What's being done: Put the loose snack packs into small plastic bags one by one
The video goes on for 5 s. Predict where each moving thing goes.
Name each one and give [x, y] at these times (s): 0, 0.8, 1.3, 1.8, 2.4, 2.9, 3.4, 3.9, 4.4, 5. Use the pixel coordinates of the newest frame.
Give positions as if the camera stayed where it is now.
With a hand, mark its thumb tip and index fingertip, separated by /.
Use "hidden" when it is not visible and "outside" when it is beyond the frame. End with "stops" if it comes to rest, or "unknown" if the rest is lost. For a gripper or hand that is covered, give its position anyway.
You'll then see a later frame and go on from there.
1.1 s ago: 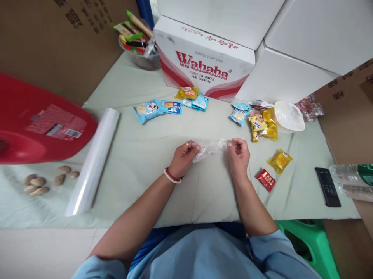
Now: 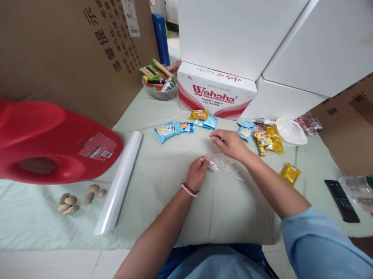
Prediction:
clear plastic tub: [161, 87] [158, 98] [201, 125] [238, 115] [288, 128] [322, 137] [319, 123] [317, 108] stops
green-edged wafer pack: [161, 68] [163, 84] [154, 99] [154, 99] [154, 99] [154, 99] [154, 99] [154, 99] [154, 99] [146, 109]
pink snack pack: hidden hidden hidden [237, 116] [235, 125] stops
left hand: [212, 157]/[208, 167] [214, 160]/[214, 166] [215, 160]/[213, 167] [215, 160]/[212, 167] [214, 160]/[213, 165] [214, 161]/[212, 164] [212, 162]/[211, 163] [215, 161]/[213, 165] [214, 160]/[213, 170] [215, 161]/[217, 171]
right hand: [212, 138]/[208, 138] [166, 107]/[162, 110] [217, 129]/[217, 129] [249, 125]/[256, 125] unknown

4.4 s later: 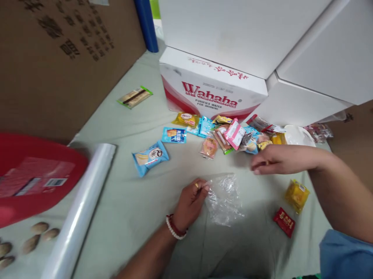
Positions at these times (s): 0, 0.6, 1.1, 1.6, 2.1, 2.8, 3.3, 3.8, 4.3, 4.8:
clear plastic film: [224, 199] [225, 201] [225, 203] [224, 208] [219, 215] [226, 200] [224, 193] [230, 193] [230, 205] [242, 212]
green-edged wafer pack: [135, 97] [126, 109] [150, 130] [156, 136] [220, 122] stops
large light blue snack pack: [150, 158] [150, 158] [150, 158] [150, 158] [142, 166] [183, 153] [207, 145] stops
small blue cracker pack: [174, 136] [174, 136] [174, 136] [174, 136] [174, 136] [187, 148] stops
left hand: [210, 185]/[208, 196] [210, 189]/[212, 199] [210, 186]/[209, 196] [210, 186]/[209, 193] [212, 188]/[211, 191] [208, 184]/[206, 192] [206, 180]/[203, 184] [205, 183]/[206, 186] [219, 198]/[216, 200] [212, 191]/[204, 191]
right hand: [257, 176]/[265, 177] [124, 115]/[129, 104] [163, 136]/[161, 133] [162, 144]/[161, 132] [147, 172]/[136, 159] [190, 155]/[190, 137] [258, 197]/[255, 195] [248, 207]/[245, 208] [254, 202]/[254, 204] [308, 222]/[304, 224]

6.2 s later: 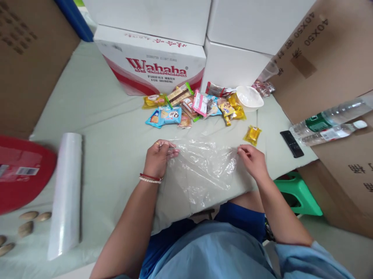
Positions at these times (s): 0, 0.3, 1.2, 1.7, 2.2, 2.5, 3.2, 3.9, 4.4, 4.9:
clear plastic film: [204, 169] [202, 169] [205, 174] [200, 161] [207, 161] [209, 165] [207, 169] [203, 171] stops
pink snack pack: [200, 103] [200, 103] [200, 103] [200, 103] [200, 103] [200, 103] [200, 103] [200, 103] [200, 103] [209, 100]
left hand: [172, 141]/[170, 146] [168, 140]/[169, 145] [169, 142]/[172, 143] [166, 144]/[164, 140] [191, 152]/[191, 142] [192, 156]/[191, 144] [181, 152]/[180, 141] [178, 158]/[178, 146] stops
right hand: [239, 150]/[237, 151] [216, 146]/[215, 147] [208, 151]/[200, 139] [218, 124]/[220, 125] [236, 152]/[239, 147] [233, 168]/[230, 160] [221, 160]/[219, 148] unknown

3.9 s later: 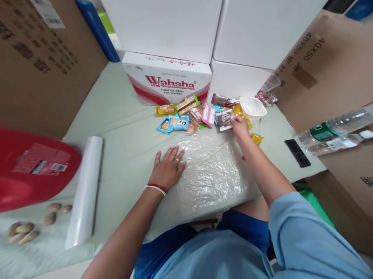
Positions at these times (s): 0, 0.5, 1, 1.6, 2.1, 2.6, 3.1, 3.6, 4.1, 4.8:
pink snack pack: [208, 115] [208, 115] [214, 110] [226, 134] stops
brown snack pack with white label: hidden [198, 115] [198, 115] [197, 115] [204, 115] [217, 115] [216, 113] [198, 121] stops
clear orange-pink snack pack: hidden hidden hidden hidden [197, 120] [194, 124] [189, 130] stops

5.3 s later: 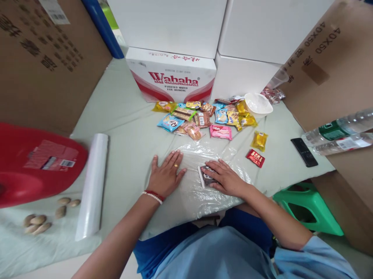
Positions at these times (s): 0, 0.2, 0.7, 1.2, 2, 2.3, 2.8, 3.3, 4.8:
clear plastic film: [209, 177] [209, 177] [209, 177] [209, 177] [209, 177] [209, 177] [209, 177] [203, 182] [212, 174]
dark snack pack with white edges: [207, 176] [210, 174] [211, 173] [211, 173] [211, 173] [211, 173] [213, 177] [210, 174] [216, 160]
red-edged dark snack sachet: [222, 102] [222, 102] [222, 102] [222, 102] [216, 101] [212, 155] [208, 172] [207, 169] [209, 176]
clear orange-pink snack pack: [193, 131] [193, 131] [200, 128] [221, 120] [211, 127] stops
left hand: [184, 168]/[185, 153] [184, 168]/[184, 153] [185, 168]/[185, 153] [184, 168]/[184, 153] [185, 168]/[185, 152] [189, 172]/[185, 153] [192, 193]/[195, 170] [189, 178]/[190, 179] [202, 186]/[194, 165]
right hand: [210, 185]/[202, 170] [207, 168]/[201, 159] [203, 132]/[200, 124] [218, 122]/[219, 113] [222, 108]/[221, 107] [223, 162]/[217, 156] [218, 182]/[206, 167] [219, 176]/[209, 166] [224, 166]/[213, 154]

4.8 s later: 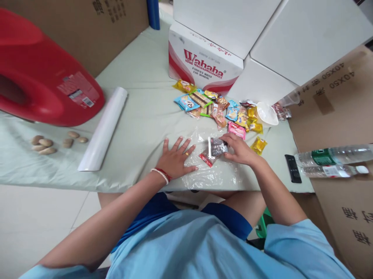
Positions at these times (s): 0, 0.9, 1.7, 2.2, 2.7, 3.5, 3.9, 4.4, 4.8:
clear plastic film: [207, 161] [207, 161] [207, 161] [207, 161] [207, 161] [209, 159] [211, 147] [208, 142] [211, 146]
dark snack pack with white edges: [217, 146] [222, 147] [209, 154] [215, 150] [212, 151] [218, 153] [218, 153] [224, 155] [218, 155]
red-edged dark snack sachet: [206, 159] [214, 148] [209, 151] [206, 152] [204, 153] [205, 157] [205, 157] hidden hidden
right hand: [223, 154]/[216, 140] [223, 155]/[221, 145] [208, 164]/[207, 142] [216, 156]/[211, 142] [217, 159]/[208, 146] [235, 187]/[228, 184] [234, 149]/[233, 152] [223, 135]/[221, 128] [219, 139]/[218, 140]

